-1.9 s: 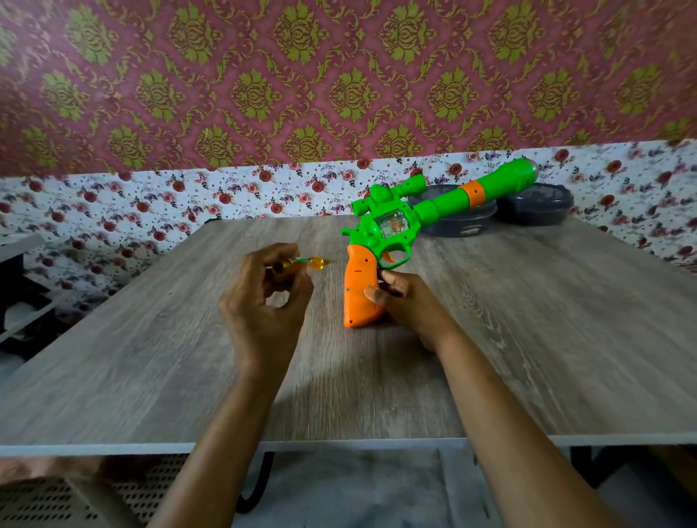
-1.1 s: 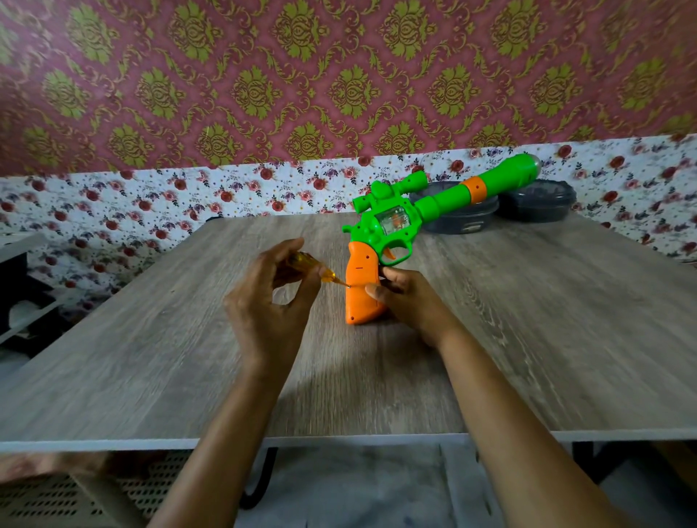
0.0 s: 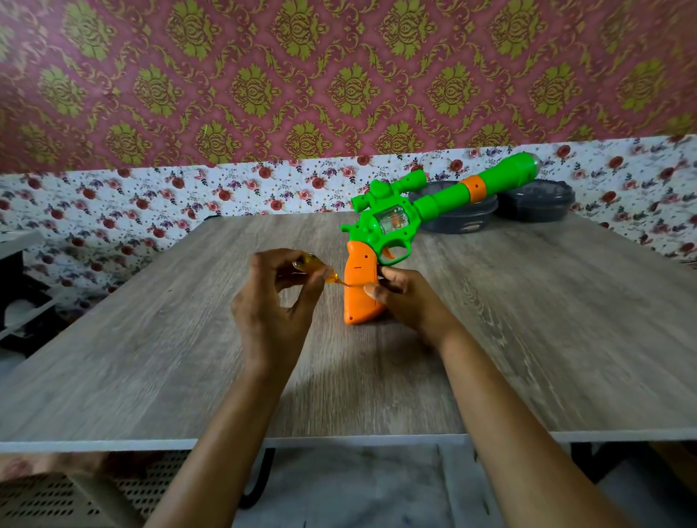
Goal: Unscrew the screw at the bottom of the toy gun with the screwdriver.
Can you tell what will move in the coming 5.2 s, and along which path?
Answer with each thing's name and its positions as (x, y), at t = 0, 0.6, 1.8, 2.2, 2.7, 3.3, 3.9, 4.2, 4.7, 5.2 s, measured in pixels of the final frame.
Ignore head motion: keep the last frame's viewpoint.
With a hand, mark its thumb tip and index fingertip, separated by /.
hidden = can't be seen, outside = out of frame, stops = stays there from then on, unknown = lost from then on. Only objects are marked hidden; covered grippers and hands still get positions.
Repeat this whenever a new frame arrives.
green and orange toy gun: (394, 219) (395, 220) (395, 221) (396, 221) (394, 220) (399, 220) (395, 221) (398, 221) (394, 220) (375, 193)
yellow-handled screwdriver: (328, 274) (332, 269) (334, 284) (333, 278) (326, 279) (337, 273) (327, 274) (332, 272) (293, 272) (307, 291)
orange battery cover: (362, 284) (361, 285) (362, 284) (363, 284) (361, 285) (364, 283) (361, 284) (364, 284) (361, 285) (349, 270)
left hand: (327, 269)/(295, 251) (310, 264)/(304, 230) (330, 270)/(304, 273) (323, 272)/(331, 257) (340, 273)/(309, 269) (339, 274)/(336, 250) (331, 266)/(329, 256) (333, 272)/(332, 253) (291, 249)/(274, 258) (315, 265)/(326, 271)
right hand: (368, 285)/(357, 272) (368, 285)/(360, 271) (368, 286)/(359, 274) (368, 286)/(359, 275) (368, 285)/(357, 275) (370, 285)/(361, 274) (368, 287)/(357, 276) (368, 287)/(360, 275) (362, 285)/(355, 275) (354, 273)/(352, 257)

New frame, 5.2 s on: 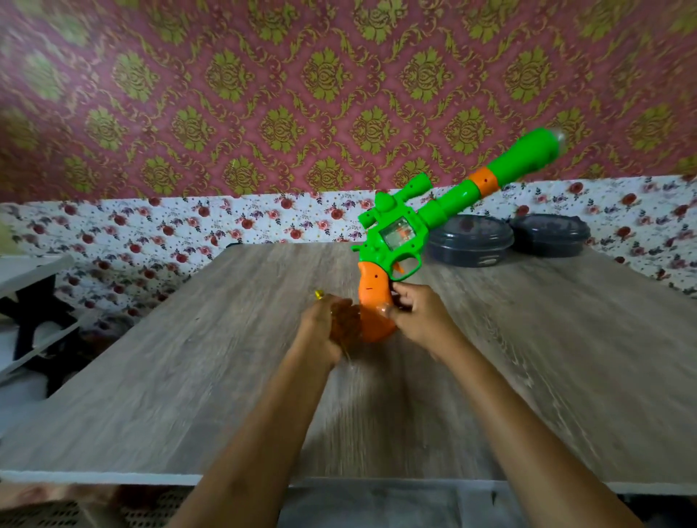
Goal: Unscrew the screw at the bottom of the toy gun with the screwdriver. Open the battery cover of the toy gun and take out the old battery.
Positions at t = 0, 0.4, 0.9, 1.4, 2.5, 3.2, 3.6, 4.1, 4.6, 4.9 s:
green and orange toy gun: (400, 231) (316, 249) (356, 234) (409, 233) (394, 246) (406, 257) (416, 269) (413, 273) (407, 277) (406, 277)
yellow-handled screwdriver: (332, 323) (342, 327) (349, 329) (332, 308) (294, 268) (329, 296) (338, 297) (330, 296) (290, 261) (267, 289)
orange battery cover: (374, 304) (376, 301) (380, 298) (383, 294) (368, 298) (367, 295) (371, 301) (364, 303) (315, 272) (280, 304)
left hand: (340, 298)/(351, 305) (342, 296)/(356, 299) (362, 319)/(368, 314) (344, 321)/(346, 322) (298, 280)/(305, 280) (358, 297)/(359, 298) (363, 305)/(363, 306) (357, 305)/(350, 305) (308, 274)/(302, 273) (259, 300)/(262, 302)
right hand: (379, 307)/(376, 291) (359, 307)/(350, 272) (377, 298)/(373, 270) (387, 291)/(395, 277) (371, 293)/(382, 281) (373, 292)/(370, 288) (370, 303)/(373, 296) (364, 300)/(370, 295) (373, 305)/(374, 303) (372, 304)/(375, 300)

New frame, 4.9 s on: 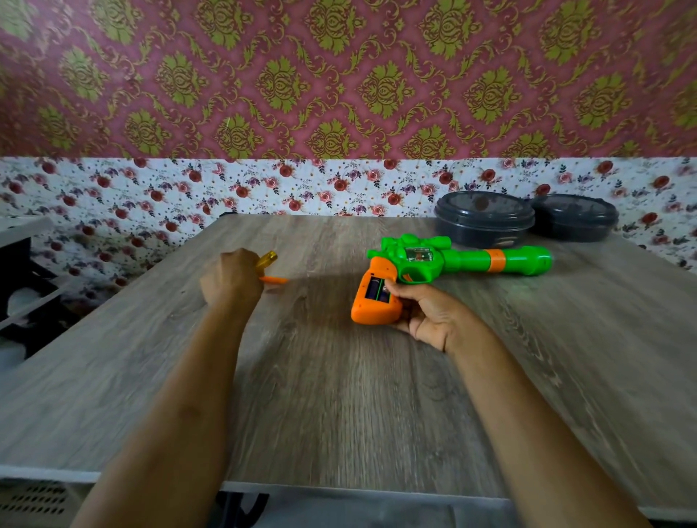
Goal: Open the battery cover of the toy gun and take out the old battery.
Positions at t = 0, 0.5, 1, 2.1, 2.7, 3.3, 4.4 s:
green and orange toy gun: (419, 256) (420, 259) (433, 267) (433, 263) (427, 261) (425, 263) (447, 249)
yellow-handled screwdriver: (261, 263) (284, 232) (360, 245) (387, 264) (377, 255) (350, 267) (356, 282)
dark blue AA battery: (384, 291) (387, 294) (402, 312) (401, 310) (397, 313) (397, 305) (403, 290)
dark blue AA battery: (374, 288) (375, 292) (387, 311) (383, 308) (378, 311) (378, 309) (386, 310)
left hand: (251, 275)/(255, 277) (290, 235)/(285, 222) (350, 225)/(333, 183) (387, 250)/(378, 214) (381, 245)/(365, 217) (329, 245)/(313, 242) (389, 289)/(369, 300)
right hand: (379, 285)/(383, 280) (383, 304)/(380, 290) (394, 324)/(385, 305) (392, 323)/(380, 305) (389, 326)/(373, 304) (389, 327)/(371, 309) (392, 285)/(397, 306)

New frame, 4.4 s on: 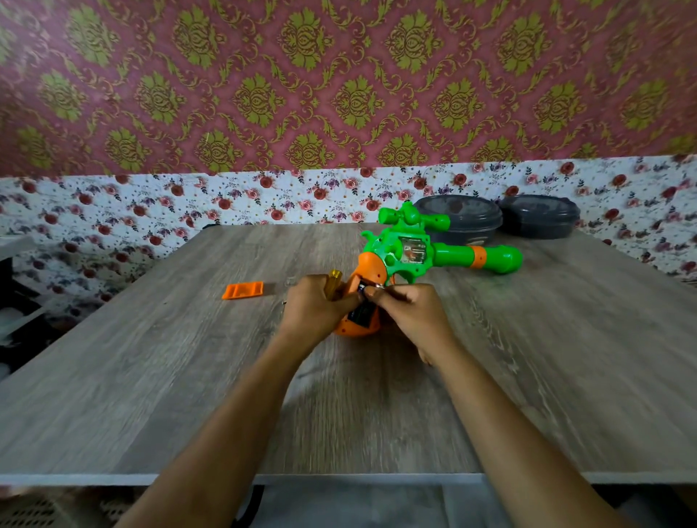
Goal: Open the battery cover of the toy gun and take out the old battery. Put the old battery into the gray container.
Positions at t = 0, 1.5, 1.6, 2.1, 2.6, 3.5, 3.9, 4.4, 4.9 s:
green and orange toy gun: (412, 250) (394, 259) (393, 259) (395, 257) (395, 257) (388, 267) (389, 260) (375, 236) (375, 240)
yellow-handled screwdriver: (330, 285) (319, 301) (319, 301) (317, 300) (319, 299) (294, 237) (314, 266) (330, 274) (316, 299)
dark blue AA battery: (369, 290) (393, 437) (396, 434) (493, 312) (499, 319) (511, 331) stops
dark blue AA battery: (358, 310) (352, 300) (351, 300) (350, 300) (351, 300) (350, 307) (349, 307) (343, 308) (343, 306)
left hand: (360, 290)/(343, 301) (351, 290)/(334, 307) (351, 289)/(333, 307) (351, 290)/(334, 308) (352, 290)/(334, 307) (305, 239)/(311, 228) (309, 233)/(291, 218) (333, 250)/(318, 234) (319, 294)/(300, 278)
right hand: (363, 286)/(369, 306) (382, 469)/(389, 427) (382, 457)/(390, 426) (479, 319)/(496, 313) (453, 299)/(471, 294) (354, 318)/(353, 310) (354, 321)/(348, 305) (350, 324)/(347, 290) (352, 321)/(349, 295)

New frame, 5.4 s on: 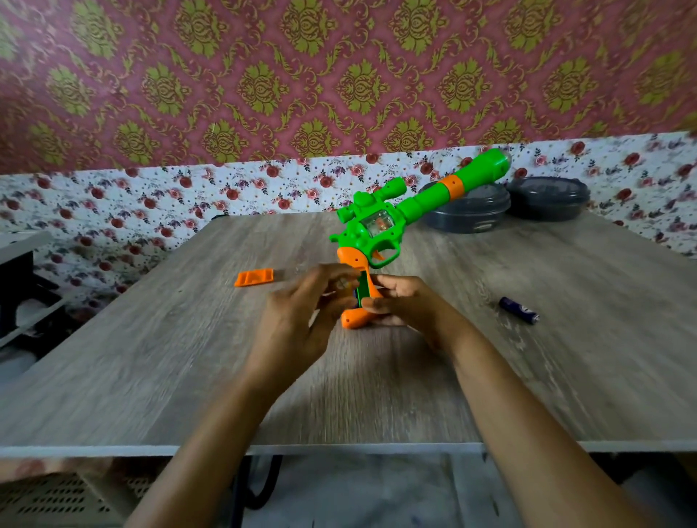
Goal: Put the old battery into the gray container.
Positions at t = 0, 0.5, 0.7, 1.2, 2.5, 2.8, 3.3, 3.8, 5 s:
green and orange toy gun: (378, 224) (395, 242) (392, 235) (384, 222) (395, 238) (386, 227) (380, 224) (373, 228) (391, 238)
yellow-handled screwdriver: (335, 292) (319, 291) (312, 291) (325, 284) (328, 293) (318, 268) (316, 257) (327, 244) (325, 273)
left hand: (354, 294)/(351, 266) (339, 330)/(349, 330) (296, 281)/(284, 261) (326, 266)/(304, 228) (322, 304)/(323, 294) (309, 264)/(302, 232) (305, 244)/(295, 220) (331, 224)/(317, 211) (345, 269)/(335, 289)

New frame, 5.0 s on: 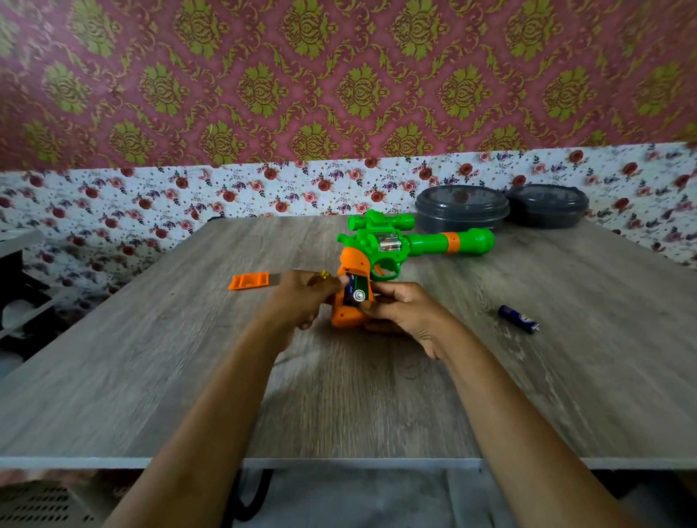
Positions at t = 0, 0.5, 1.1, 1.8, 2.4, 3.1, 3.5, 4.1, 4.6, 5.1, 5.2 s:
green and orange toy gun: (389, 243) (378, 247) (394, 229) (436, 239) (410, 233) (427, 235) (456, 258) (431, 232) (441, 237) (439, 231) (435, 230)
yellow-handled screwdriver: (321, 278) (313, 276) (316, 259) (351, 268) (327, 269) (325, 263) (357, 288) (345, 269) (354, 274) (349, 268) (347, 266)
dark blue AA battery: (355, 291) (346, 280) (393, 280) (390, 306) (384, 305) (388, 300) (389, 306) stops
left hand: (341, 273)/(331, 293) (339, 274)/(327, 291) (341, 263)/(333, 272) (385, 277)/(366, 267) (345, 279)/(340, 283) (350, 277)/(352, 273) (383, 298)/(380, 275) (373, 273)/(366, 258) (379, 280)/(373, 263) (380, 276)/(372, 265) (378, 274)/(370, 264)
right hand: (356, 307)/(350, 285) (337, 297)/(343, 268) (391, 267)/(388, 271) (393, 277)/(376, 280) (378, 274)/(373, 278) (355, 288)/(363, 288) (400, 280)/(382, 274) (383, 273)/(371, 277) (378, 276)/(378, 282) (380, 270)/(376, 280) (381, 267)/(376, 279)

